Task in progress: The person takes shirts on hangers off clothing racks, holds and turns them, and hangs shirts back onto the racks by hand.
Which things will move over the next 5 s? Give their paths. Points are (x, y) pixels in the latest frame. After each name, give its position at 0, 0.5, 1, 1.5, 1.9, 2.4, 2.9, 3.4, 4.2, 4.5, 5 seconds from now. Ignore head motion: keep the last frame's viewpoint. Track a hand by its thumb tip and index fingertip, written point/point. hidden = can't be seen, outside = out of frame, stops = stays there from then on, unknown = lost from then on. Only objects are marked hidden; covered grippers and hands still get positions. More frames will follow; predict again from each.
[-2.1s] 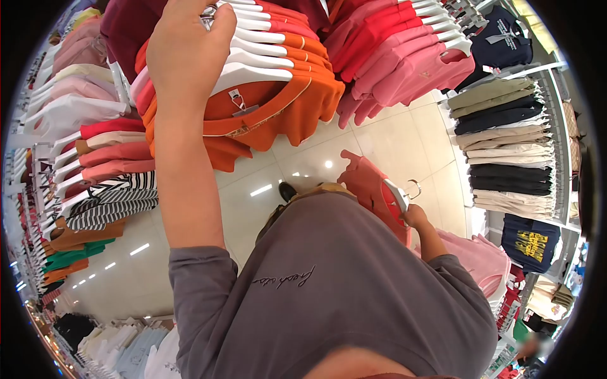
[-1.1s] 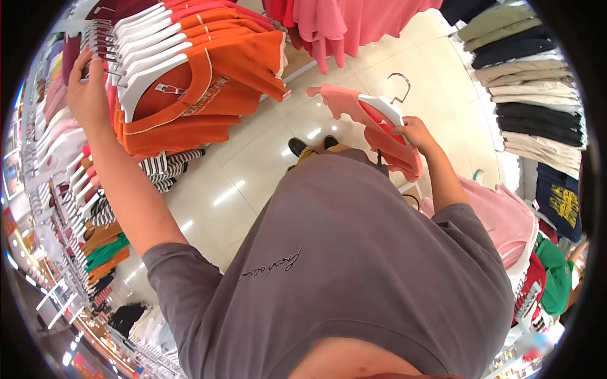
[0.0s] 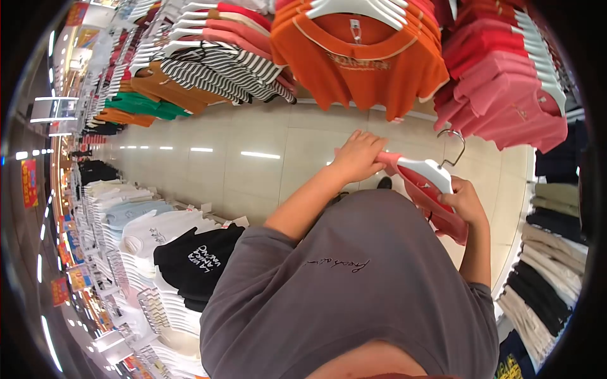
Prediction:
salmon pink shirt on white hanger: (417, 189) (308, 175) (236, 178) (219, 163) (198, 118) (207, 78) (205, 70) (206, 70) (208, 76) (201, 74) (175, 66)
black and white striped shirt on white hanger: (226, 74) (226, 74) (226, 74) (226, 74) (226, 74) (226, 74) (222, 71) (220, 68) (203, 87) (182, 111) (164, 145)
left hand: (384, 165)/(386, 142) (272, 169)/(261, 165) (216, 183)/(206, 182) (207, 171)/(199, 172) (192, 130)/(183, 129) (195, 94)/(189, 89) (186, 54)/(193, 52) (184, 45)/(191, 40) (156, 71)/(163, 68) (141, 99)/(147, 96) (129, 131)/(135, 131)
right hand: (444, 199)/(438, 192) (325, 183)/(325, 175) (243, 179)/(248, 175) (227, 156)/(234, 155) (214, 107)/(218, 104) (223, 77)/(228, 75) (226, 70)/(231, 66) (226, 72)/(231, 68) (235, 73)/(235, 67) (224, 70)/(225, 64) (189, 49)/(193, 47)

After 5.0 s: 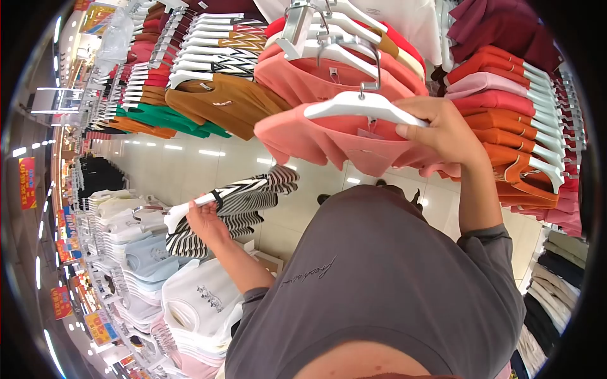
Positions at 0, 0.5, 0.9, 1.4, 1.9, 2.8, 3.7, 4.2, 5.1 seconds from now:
salmon pink shirt on white hanger: (346, 137) (333, 112) (338, 117) (338, 119) (336, 113) stops
black and white striped shirt on white hanger: (232, 207) (253, 207) (263, 195) (260, 187) (266, 183) (268, 180) (272, 180) (269, 182) (247, 192)
left hand: (190, 204)/(197, 199) (207, 205)/(213, 200) (217, 194)/(223, 189) (218, 186)/(224, 179) (221, 181)/(229, 174) (226, 180)/(232, 172) (231, 176)/(237, 169) (228, 180)/(236, 172) (220, 194)/(222, 186)
right hand: (405, 128)/(397, 117) (358, 97)/(360, 93) (358, 102)/(360, 97) (365, 104)/(364, 92) (390, 123)/(392, 115) (398, 126)/(401, 108) (397, 122)/(399, 107) (393, 118)/(396, 103) (262, 183)/(259, 169)

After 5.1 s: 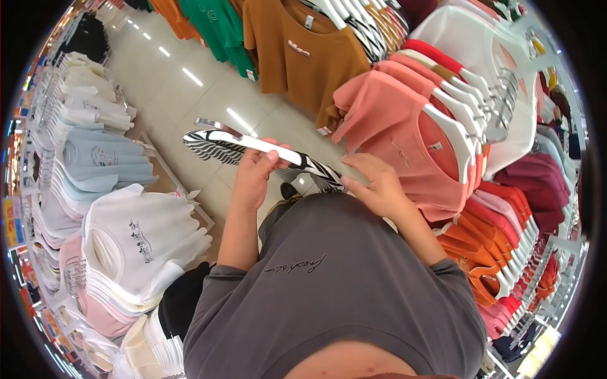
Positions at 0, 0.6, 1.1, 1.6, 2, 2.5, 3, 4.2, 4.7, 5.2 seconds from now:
black and white striped shirt on white hanger: (266, 154) (229, 142) (226, 138) (231, 111) (266, 91) (293, 89) (290, 92) (311, 50) (313, 52) (306, 50)
brown shirt on white hanger: (303, 57) (303, 57) (303, 57) (303, 57) (303, 57) (306, 45) (307, 42) (143, 74) (184, 71) (184, 61)
left hand: (273, 152)/(276, 141) (242, 144)/(248, 136) (234, 131)/(241, 124) (248, 91)/(257, 88) (249, 59)/(255, 64) outside/(308, 2) outside (111, 64)/(122, 56) (119, 58)/(132, 49) (136, 47)/(150, 38)
right hand: (348, 179)/(349, 161) (273, 160)/(271, 142) (268, 143)/(269, 128) (278, 106)/(286, 101) (309, 93)/(316, 89) (319, 99)/(331, 98) (306, 111)/(319, 106) (343, 33)/(349, 36) (343, 41)/(348, 44) (341, 31)/(356, 30)

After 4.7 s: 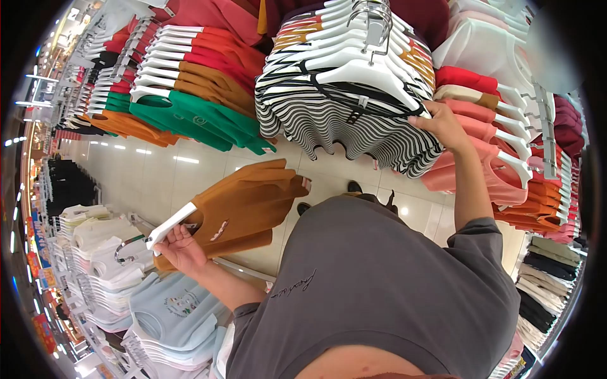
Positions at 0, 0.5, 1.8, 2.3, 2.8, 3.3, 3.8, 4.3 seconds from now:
brown shirt on white hanger: (235, 213) (229, 202) (234, 206) (231, 201) (240, 180) (241, 180) (251, 197) (257, 221)
left hand: (156, 250)/(161, 231) (168, 231)/(174, 211) (224, 217)/(231, 202) (231, 229)/(234, 216) (246, 236)/(246, 231) (248, 243)/(249, 243) (274, 242)/(271, 236) (296, 233)/(295, 226)
right hand: (412, 121)/(409, 115) (413, 115)/(416, 100) (260, 222)/(251, 201) (234, 222)/(236, 210) (235, 203)/(237, 190) (234, 206)/(241, 193) (264, 230)/(266, 219) (289, 262)/(287, 249)

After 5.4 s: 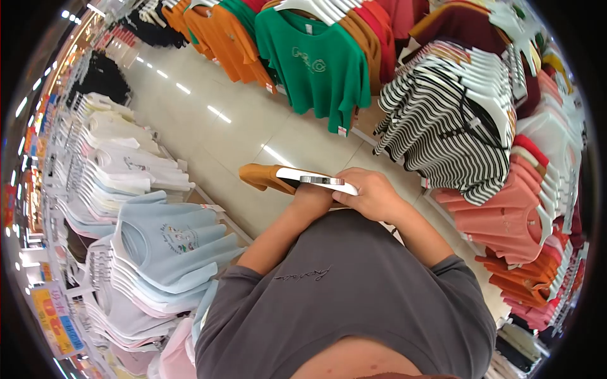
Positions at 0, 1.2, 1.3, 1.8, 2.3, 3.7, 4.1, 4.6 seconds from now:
brown shirt on white hanger: (289, 182) (245, 165) (246, 159) (269, 91) (306, 80) (294, 72) (295, 55) (302, 46)
green shirt on white hanger: (311, 64) (311, 64) (311, 64) (311, 64) (315, 61) (175, 103) (181, 116) (205, 109)
left hand: (336, 190)/(337, 185) (276, 165)/(278, 163) (277, 157)/(279, 155) (275, 81)/(278, 84) (300, 9)/(312, 14) (144, 77)/(153, 73) (140, 86)/(148, 79) (143, 86)/(152, 76)
right hand: (340, 196)/(339, 184) (263, 154)/(266, 147) (267, 145)/(268, 136) (303, 82)/(307, 84) (328, 82)/(332, 84) (305, 46)/(314, 48) (305, 25)/(317, 30) (308, 14)/(320, 17)

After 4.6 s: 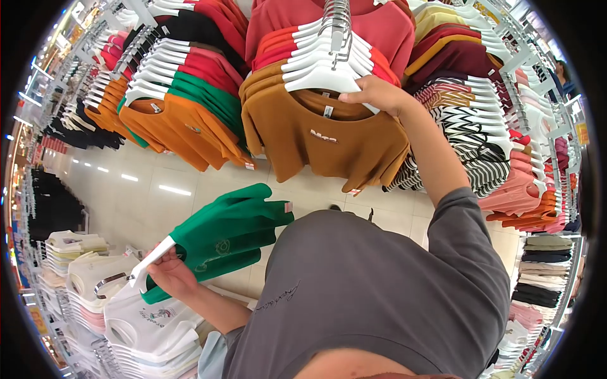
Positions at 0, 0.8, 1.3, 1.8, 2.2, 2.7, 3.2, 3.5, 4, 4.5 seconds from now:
left hand: (149, 272)/(150, 251) (166, 254)/(166, 236) (169, 255)/(172, 234) (176, 254)/(177, 233) (178, 258)/(179, 236) (180, 254)/(180, 234) stops
right hand: (345, 99)/(346, 94) (361, 23)/(357, 18) (350, 16)/(348, 11) (352, 11)/(350, 7) (348, 7)/(348, 8) (347, 16)/(343, 14) (345, 22)/(339, 16) (343, 28)/(336, 16) (348, 34)/(335, 26) (341, 31)/(331, 23)

